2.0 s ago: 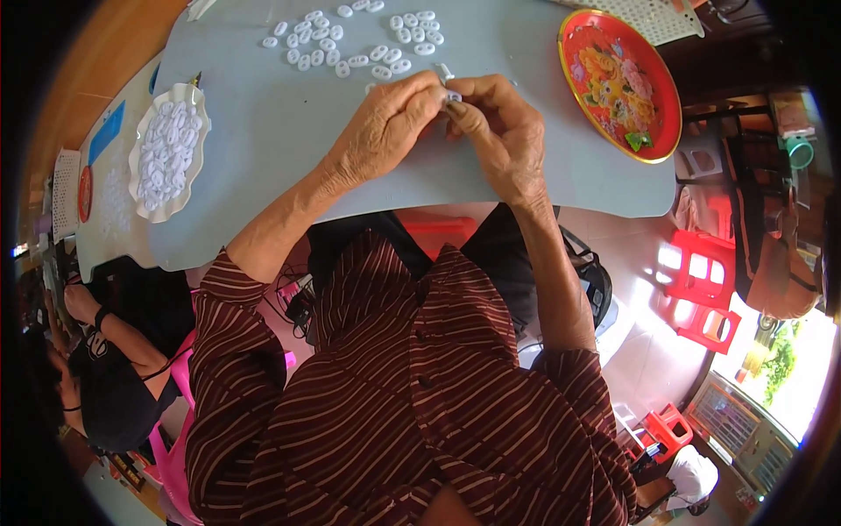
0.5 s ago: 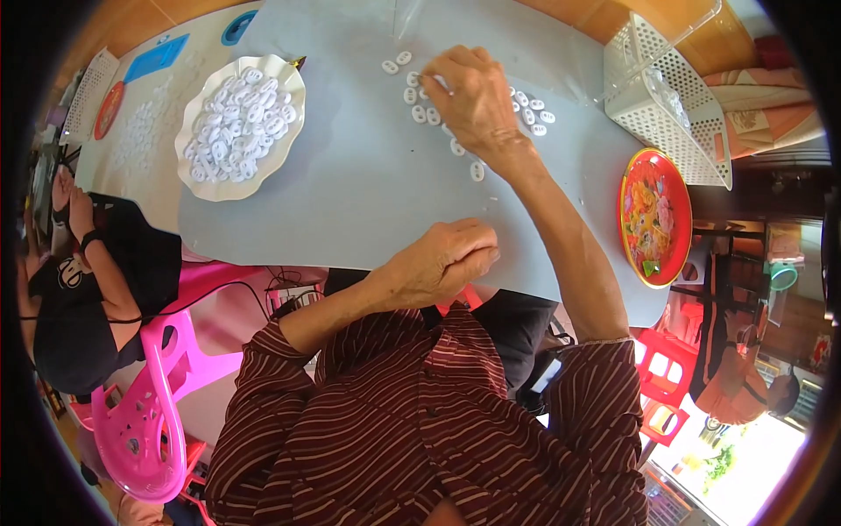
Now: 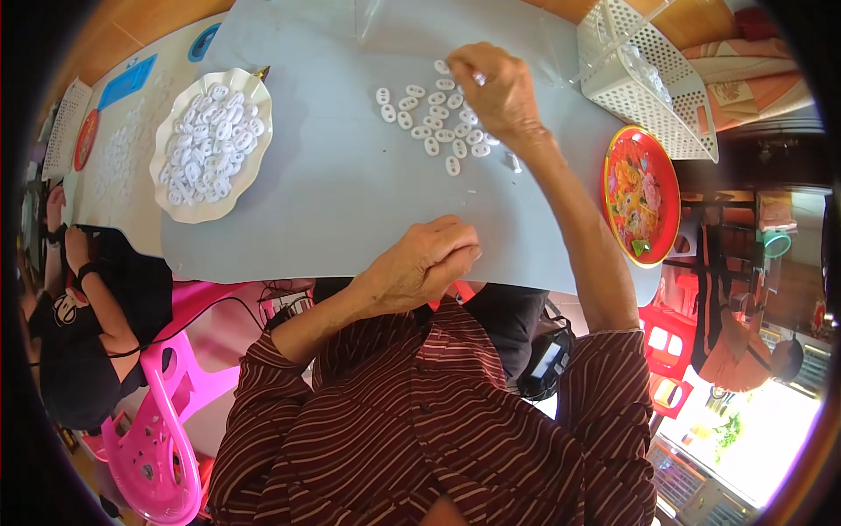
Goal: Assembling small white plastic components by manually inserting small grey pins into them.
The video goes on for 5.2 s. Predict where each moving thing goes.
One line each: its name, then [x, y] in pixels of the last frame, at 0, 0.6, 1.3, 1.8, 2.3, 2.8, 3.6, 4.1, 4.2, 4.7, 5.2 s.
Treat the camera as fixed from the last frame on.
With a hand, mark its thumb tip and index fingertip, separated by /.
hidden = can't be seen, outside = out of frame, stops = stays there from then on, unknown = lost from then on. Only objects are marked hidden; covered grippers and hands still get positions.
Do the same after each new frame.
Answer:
right hand: [456, 67]/[453, 66] [465, 71]/[452, 67] [338, 121]/[320, 121] [398, 92]/[385, 83] [329, 107]/[316, 97] [326, 118]/[313, 112] [340, 122]/[321, 117] stops

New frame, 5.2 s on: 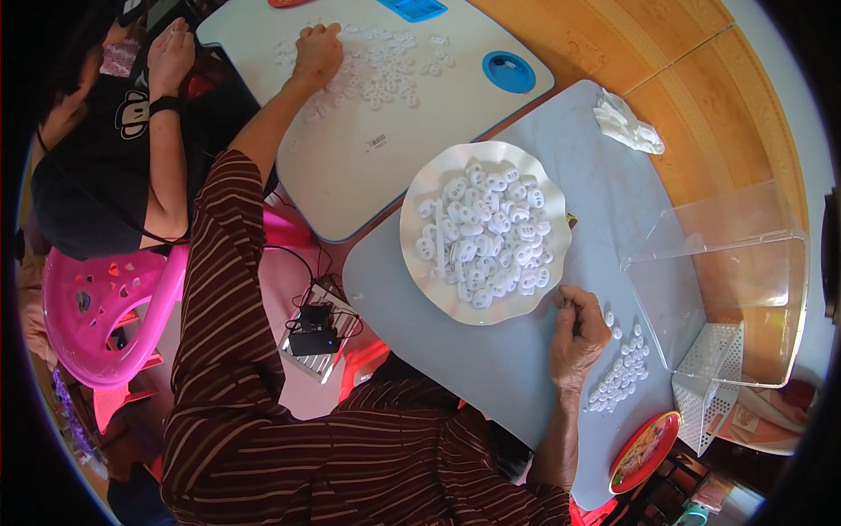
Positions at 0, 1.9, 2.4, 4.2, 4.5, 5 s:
left hand: [338, 42]/[337, 29] [493, 187]/[505, 168] [521, 385]/[531, 361] [334, 38]/[335, 39] [335, 36]/[336, 39] [321, 33]/[320, 37]
right hand: [570, 304]/[566, 293] [600, 326]/[586, 311] [564, 339]/[531, 313] [572, 328]/[543, 358] stops

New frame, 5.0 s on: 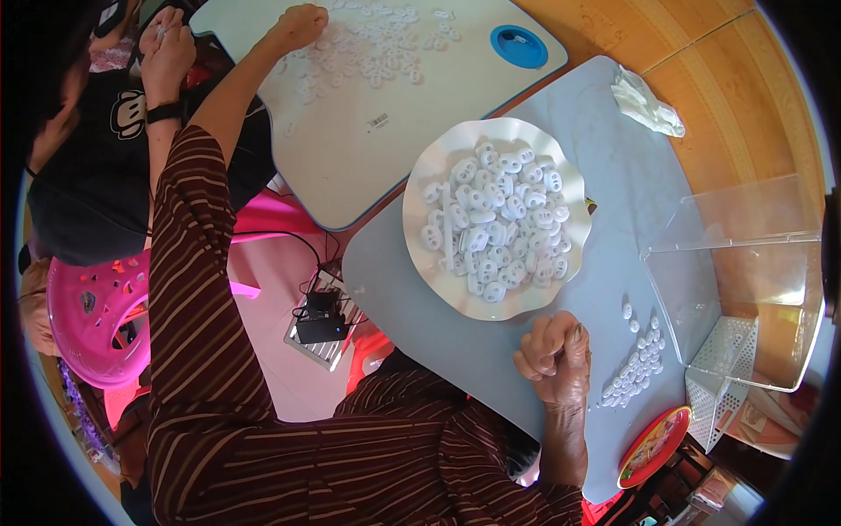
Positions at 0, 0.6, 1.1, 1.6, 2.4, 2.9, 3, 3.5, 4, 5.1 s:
left hand: [320, 15]/[318, 18] [329, 21]/[326, 23] [335, 23]/[332, 20] [325, 21]/[325, 23] [323, 33]/[330, 27] [331, 23]/[328, 21] [326, 23]/[321, 23] [559, 364]/[570, 350] [545, 372]/[563, 359] [336, 50]/[330, 36]

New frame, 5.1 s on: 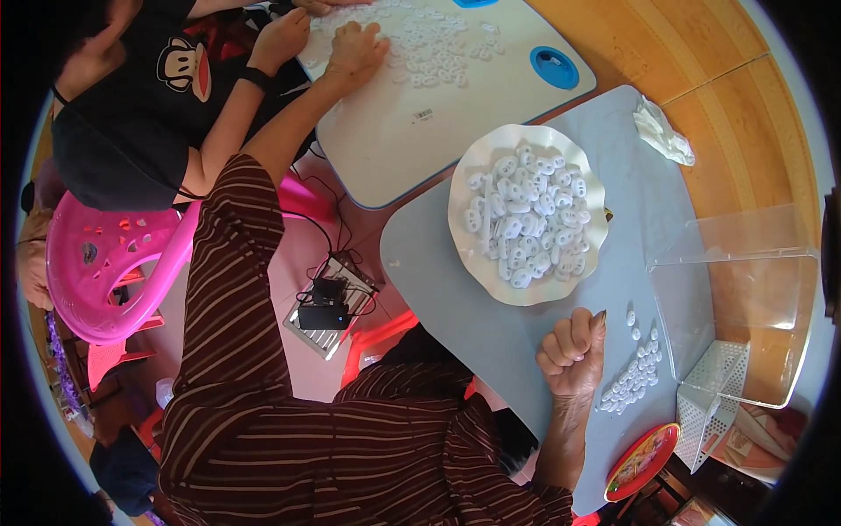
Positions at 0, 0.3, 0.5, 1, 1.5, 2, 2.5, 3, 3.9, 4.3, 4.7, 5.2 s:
left hand: [384, 44]/[379, 30] [390, 45]/[390, 31] [340, 28]/[344, 18] [331, 24]/[340, 20] [343, 28]/[359, 21] [344, 27]/[360, 20] [352, 24]/[366, 19] [358, 20]/[362, 18] [366, 7]/[373, 2] [578, 342]/[593, 334] [564, 337]/[585, 323] [356, 16]/[352, 21]

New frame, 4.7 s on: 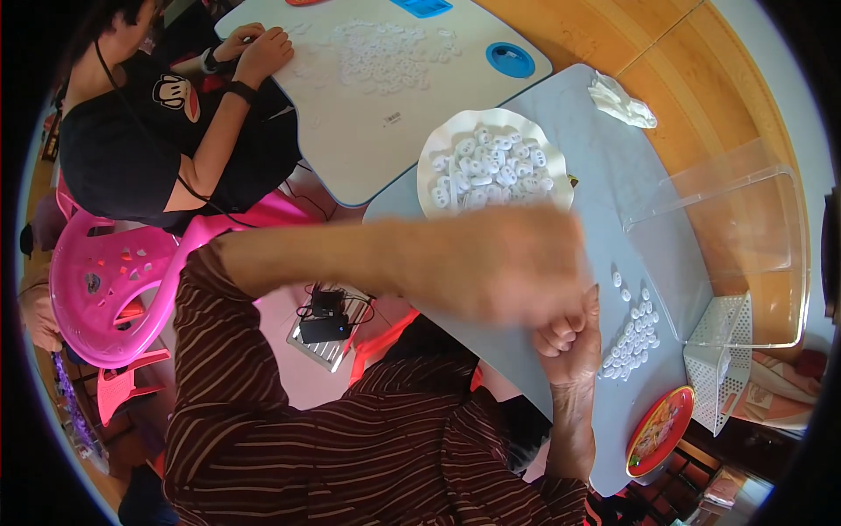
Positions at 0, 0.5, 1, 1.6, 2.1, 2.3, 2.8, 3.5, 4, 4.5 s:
left hand: [534, 286]/[552, 269] [321, 40]/[318, 45] [332, 43]/[319, 47] [333, 49]/[328, 49] [326, 46]/[329, 47] [323, 45]/[325, 46] [329, 43]/[330, 42] [300, 47]/[302, 46] [280, 83]/[282, 81] [300, 61]/[303, 58]
right hand: [594, 285]/[568, 311] [600, 293]/[581, 332] unknown

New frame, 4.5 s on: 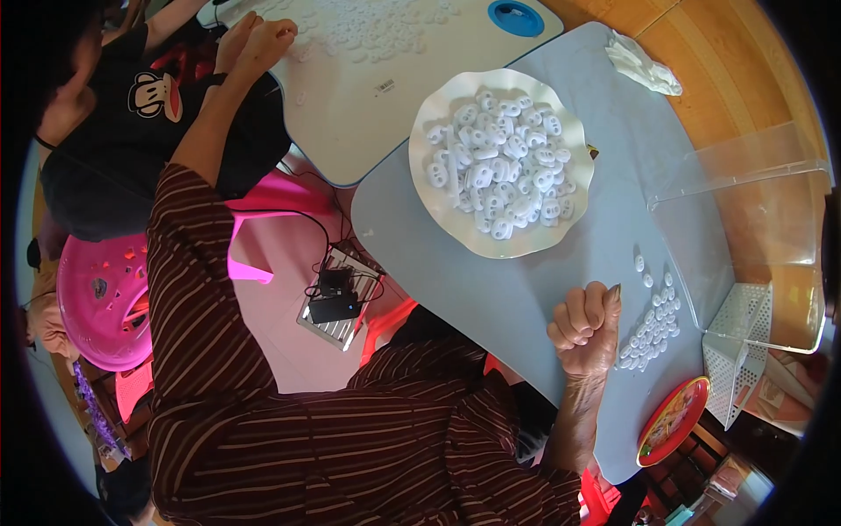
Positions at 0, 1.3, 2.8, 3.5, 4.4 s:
left hand: [289, 33]/[294, 30] [356, 57]/[365, 47] [631, 366]/[633, 362] [638, 376]/[635, 374] [623, 385]/[613, 381]

